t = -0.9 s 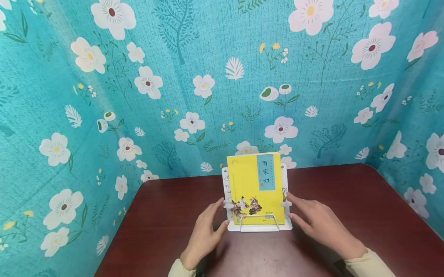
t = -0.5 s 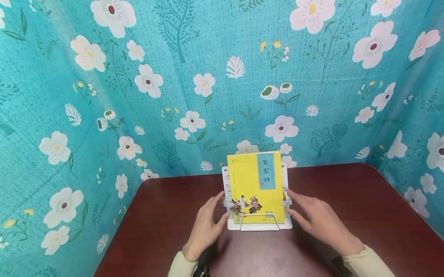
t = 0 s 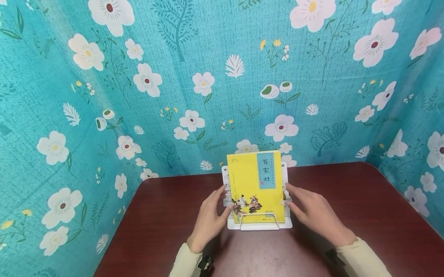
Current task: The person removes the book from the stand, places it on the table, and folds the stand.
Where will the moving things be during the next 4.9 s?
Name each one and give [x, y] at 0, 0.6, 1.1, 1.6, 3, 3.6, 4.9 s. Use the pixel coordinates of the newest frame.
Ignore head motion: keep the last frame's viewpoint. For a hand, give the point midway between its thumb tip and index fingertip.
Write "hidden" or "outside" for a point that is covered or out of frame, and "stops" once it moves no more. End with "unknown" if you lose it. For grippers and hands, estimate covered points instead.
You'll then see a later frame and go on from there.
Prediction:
yellow book: [256, 188] [256, 187] [256, 187] [256, 187] [255, 187] [254, 185] [254, 174]
left hand: [233, 196] [235, 190] [235, 188] [235, 187] [236, 188] [235, 186] [234, 176]
right hand: [289, 195] [288, 191] [286, 189] [288, 185] [286, 186] [285, 185] [285, 174]

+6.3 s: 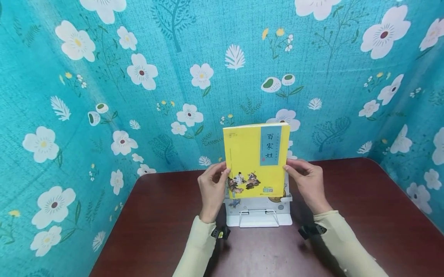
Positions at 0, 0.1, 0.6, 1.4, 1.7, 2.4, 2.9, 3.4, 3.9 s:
yellow book: [256, 162] [257, 163] [262, 169] [273, 176] [275, 179] [291, 184] [300, 188] [306, 189] [317, 192]
left hand: [233, 166] [234, 166] [236, 169] [246, 175] [247, 175] [261, 183] [270, 187] [276, 189] [287, 193]
right hand: [289, 162] [290, 163] [295, 170] [306, 176] [309, 178] [326, 183] [335, 186] [341, 187] [352, 191]

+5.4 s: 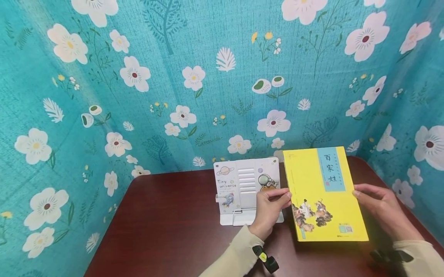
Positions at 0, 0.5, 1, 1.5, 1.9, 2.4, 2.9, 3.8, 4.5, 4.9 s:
yellow book: [323, 193] [328, 195] [333, 200] [336, 204] [336, 207] [337, 211] stops
left hand: [296, 193] [303, 195] [309, 203] [313, 209] [314, 211] [312, 212] [313, 215] [312, 216] [311, 220] [310, 216]

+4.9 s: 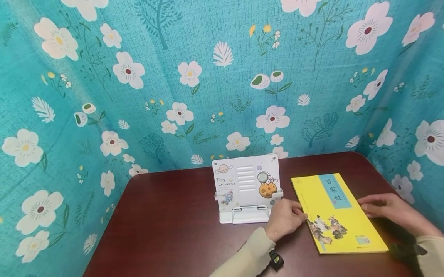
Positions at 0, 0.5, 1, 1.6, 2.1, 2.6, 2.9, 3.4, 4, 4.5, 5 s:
left hand: [310, 214] [311, 210] [309, 207] [298, 204] [287, 200] [284, 200] [276, 200] [261, 196] [249, 193] [236, 190] [224, 185]
right hand: [363, 205] [364, 204] [355, 201] [339, 201] [329, 204] [320, 206] [314, 205] [303, 200] [293, 195] [291, 191] [288, 187]

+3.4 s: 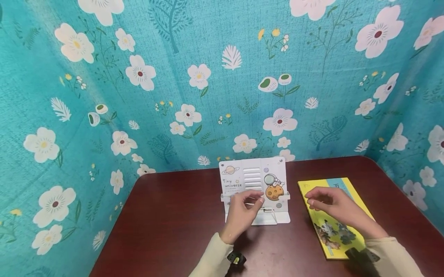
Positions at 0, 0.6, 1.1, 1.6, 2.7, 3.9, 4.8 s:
left hand: [268, 198] [255, 195] [243, 191] [231, 186] [222, 185] [227, 187] [226, 189]
right hand: [311, 203] [300, 198] [298, 194] [295, 190] [293, 186] [291, 183] [288, 183]

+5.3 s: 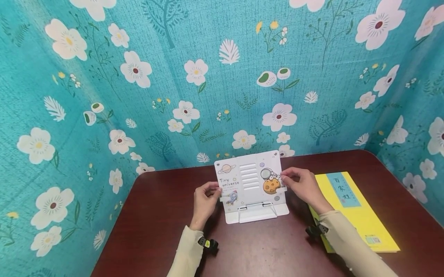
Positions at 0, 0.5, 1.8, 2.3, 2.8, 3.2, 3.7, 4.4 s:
white folding book stand: [250, 186] [248, 188] [246, 191] [246, 193] [245, 195] [248, 197] [252, 197] [257, 199]
left hand: [224, 187] [224, 190] [225, 203] [227, 208] [234, 214] [240, 219] [252, 219] [268, 220]
right hand: [286, 177] [284, 176] [276, 172] [273, 170] [268, 171] [264, 172] [259, 174] [257, 180]

